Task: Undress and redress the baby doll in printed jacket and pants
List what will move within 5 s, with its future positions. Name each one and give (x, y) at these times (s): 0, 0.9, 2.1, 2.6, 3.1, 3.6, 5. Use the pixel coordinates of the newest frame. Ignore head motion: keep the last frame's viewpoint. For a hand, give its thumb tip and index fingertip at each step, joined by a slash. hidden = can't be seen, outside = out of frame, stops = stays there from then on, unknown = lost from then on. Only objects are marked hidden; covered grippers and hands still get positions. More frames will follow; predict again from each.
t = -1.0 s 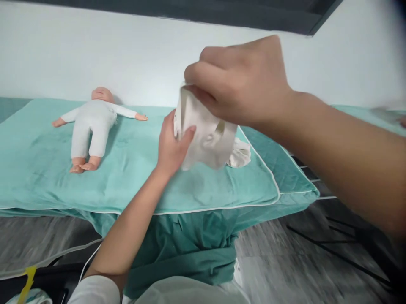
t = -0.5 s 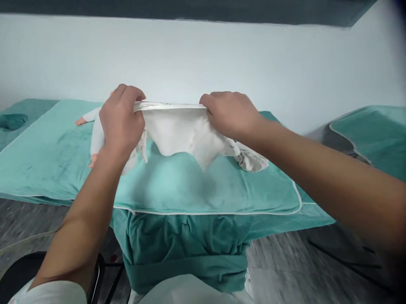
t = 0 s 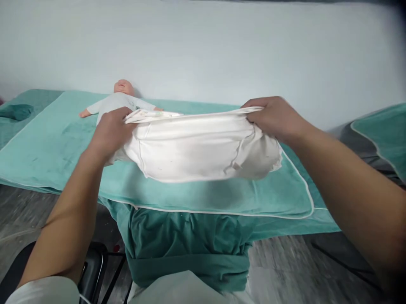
white printed baby jacket: (197, 145) (185, 149) (187, 140) stops
left hand: (134, 124)/(135, 122) (171, 135)/(167, 126) (179, 138)/(172, 131) (176, 161)/(171, 151) (173, 166)/(171, 156) (173, 166)/(170, 160) unknown
right hand: (247, 122)/(236, 121) (192, 137)/(201, 124) (188, 135)/(194, 128) (198, 166)/(198, 154) (211, 161)/(209, 160) (209, 162)/(210, 163) (192, 142)/(199, 134)

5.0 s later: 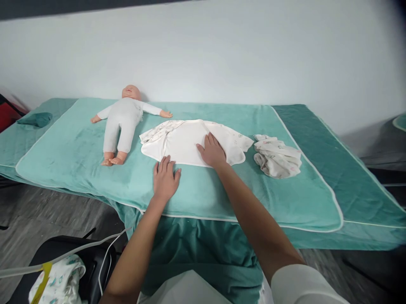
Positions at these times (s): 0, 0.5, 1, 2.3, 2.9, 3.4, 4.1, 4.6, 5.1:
baby doll: (124, 118) (124, 118) (124, 118) (124, 118) (124, 118) (124, 118) (130, 124) (170, 129) (201, 141)
right hand: (198, 144)/(206, 136) (198, 146)/(206, 137) (197, 149)/(204, 140) (196, 154)/(202, 144) (195, 160)/(200, 148) (154, 131)/(160, 122) (129, 100)/(142, 95) (168, 92)/(179, 87) (202, 111)/(209, 101)

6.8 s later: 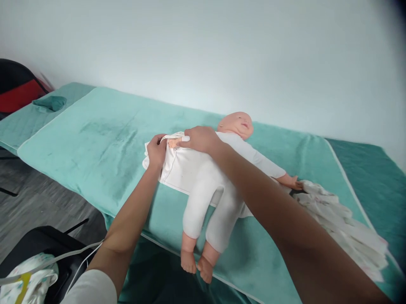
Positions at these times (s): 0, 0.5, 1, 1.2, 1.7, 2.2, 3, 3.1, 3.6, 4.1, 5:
white printed baby jacket: (183, 167) (185, 168) (184, 168) (183, 167) (184, 154) (200, 171) (192, 158) (192, 157) (214, 168) (234, 178) (231, 181)
baby doll: (219, 173) (218, 172) (217, 174) (220, 170) (212, 164) (207, 167) (204, 166) (205, 166) (203, 163) (207, 165) (196, 163)
left hand: (166, 140)/(167, 136) (174, 137)/(173, 148) (185, 154)/(187, 138) (177, 147)/(182, 142) (203, 130)/(209, 129) (230, 138)/(229, 145) (150, 150)/(153, 137) (146, 147)/(151, 135) (155, 149)/(158, 137) (229, 139)/(229, 131) (237, 145)/(248, 143)
right hand: (178, 144)/(188, 143) (181, 142)/(184, 134) (201, 137)/(197, 132) (257, 146)/(252, 149) (238, 154)/(237, 146) (229, 158)/(228, 147) (232, 157)/(231, 154) (231, 157)/(231, 153) (270, 157)/(273, 156) (299, 157)/(293, 153) (256, 158)/(267, 167)

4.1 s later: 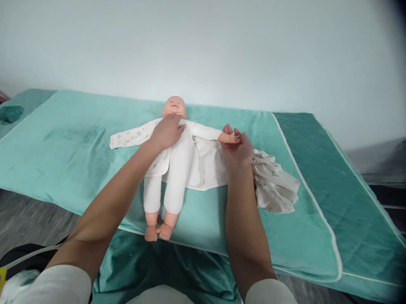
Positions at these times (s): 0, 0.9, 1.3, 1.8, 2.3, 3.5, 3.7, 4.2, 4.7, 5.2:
white printed baby jacket: (200, 160) (194, 163) (198, 158) (191, 152) (172, 146) (172, 149) (173, 151) (159, 150) (151, 146) (153, 146)
baby doll: (173, 152) (164, 152) (159, 149) (161, 151) (165, 156) (165, 156) (165, 156) (165, 156) (162, 153) (154, 154)
left hand: (182, 125)/(184, 118) (193, 130)/(202, 126) (188, 136)/(191, 133) (194, 131)/(199, 124) (171, 115)/(172, 117) (164, 122)/(163, 116) (161, 125)/(163, 119) (139, 146)/(144, 149) (148, 141)/(150, 138) (143, 141)/(140, 135)
right hand: (244, 132)/(237, 129) (211, 139)/(221, 144) (245, 126)/(239, 133) (208, 138)/(204, 130) (186, 161)/(179, 138) (178, 154)/(179, 162) (191, 141)/(192, 152) (187, 150)/(192, 161) (187, 146)/(187, 148) (207, 137)/(200, 140)

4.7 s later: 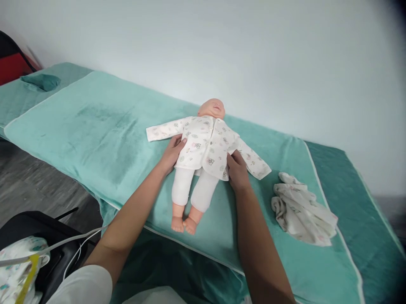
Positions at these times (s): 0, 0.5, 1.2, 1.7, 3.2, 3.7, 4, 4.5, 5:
white printed baby pants: (303, 212) (303, 212) (303, 212) (303, 212) (299, 208) (246, 200) (214, 211) (182, 235) (207, 211)
left hand: (187, 138)/(187, 136) (179, 138)/(175, 131) (160, 159)/(158, 151) (49, 249)/(52, 245) (191, 221)/(195, 204) (194, 205)/(198, 197) (197, 216)/(192, 185) (176, 182)/(164, 173) (193, 211)/(189, 172)
right hand: (224, 152)/(222, 154) (247, 148)/(237, 149) (252, 169)/(247, 163) (255, 193)/(249, 186) (298, 199)/(307, 196) (277, 211)/(258, 204) (225, 205)/(211, 197) (194, 215)/(203, 197) (262, 153)/(282, 161)

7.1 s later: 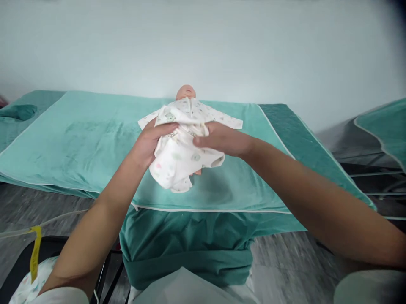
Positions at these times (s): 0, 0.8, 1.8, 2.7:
white printed baby pants: (182, 152) (194, 180) (194, 164) (185, 154)
right hand: (190, 136)/(186, 140) (203, 168)/(203, 162) (210, 149)/(206, 148) (188, 133)/(189, 134)

